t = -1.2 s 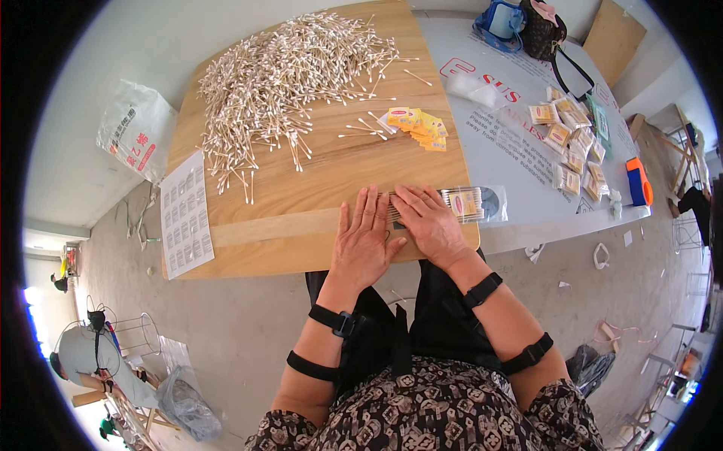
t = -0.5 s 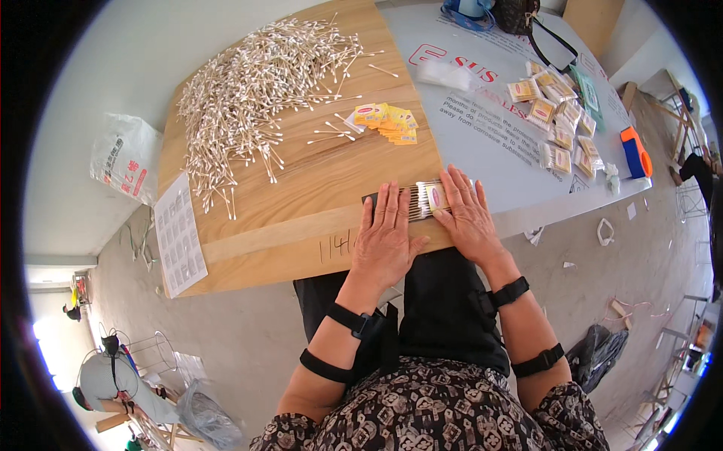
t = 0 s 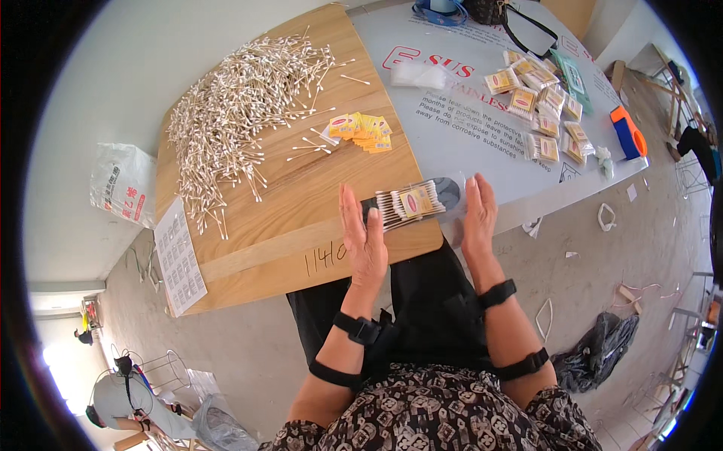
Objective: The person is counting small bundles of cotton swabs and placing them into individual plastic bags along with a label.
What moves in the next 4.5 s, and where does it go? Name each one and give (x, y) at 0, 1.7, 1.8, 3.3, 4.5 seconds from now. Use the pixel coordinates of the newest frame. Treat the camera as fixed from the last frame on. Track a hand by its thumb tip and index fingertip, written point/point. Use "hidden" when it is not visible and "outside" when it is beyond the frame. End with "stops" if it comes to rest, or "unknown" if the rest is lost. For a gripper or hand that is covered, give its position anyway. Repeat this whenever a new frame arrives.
small bunch of loose cotton swabs: (310, 145) (333, 183) (335, 183) (328, 224) (336, 226)
small bunch of loose cotton swabs: (255, 180) (255, 180) (255, 180) (253, 184) (292, 192)
left hand: (376, 209)/(347, 186) (338, 211)/(318, 183) (342, 214)/(320, 185) (276, 192)/(260, 194) (296, 216)/(281, 190)
right hand: (454, 183)/(464, 169) (358, 127)/(360, 121) (348, 115)/(349, 111) (346, 219)/(341, 215) (323, 173)/(309, 159)

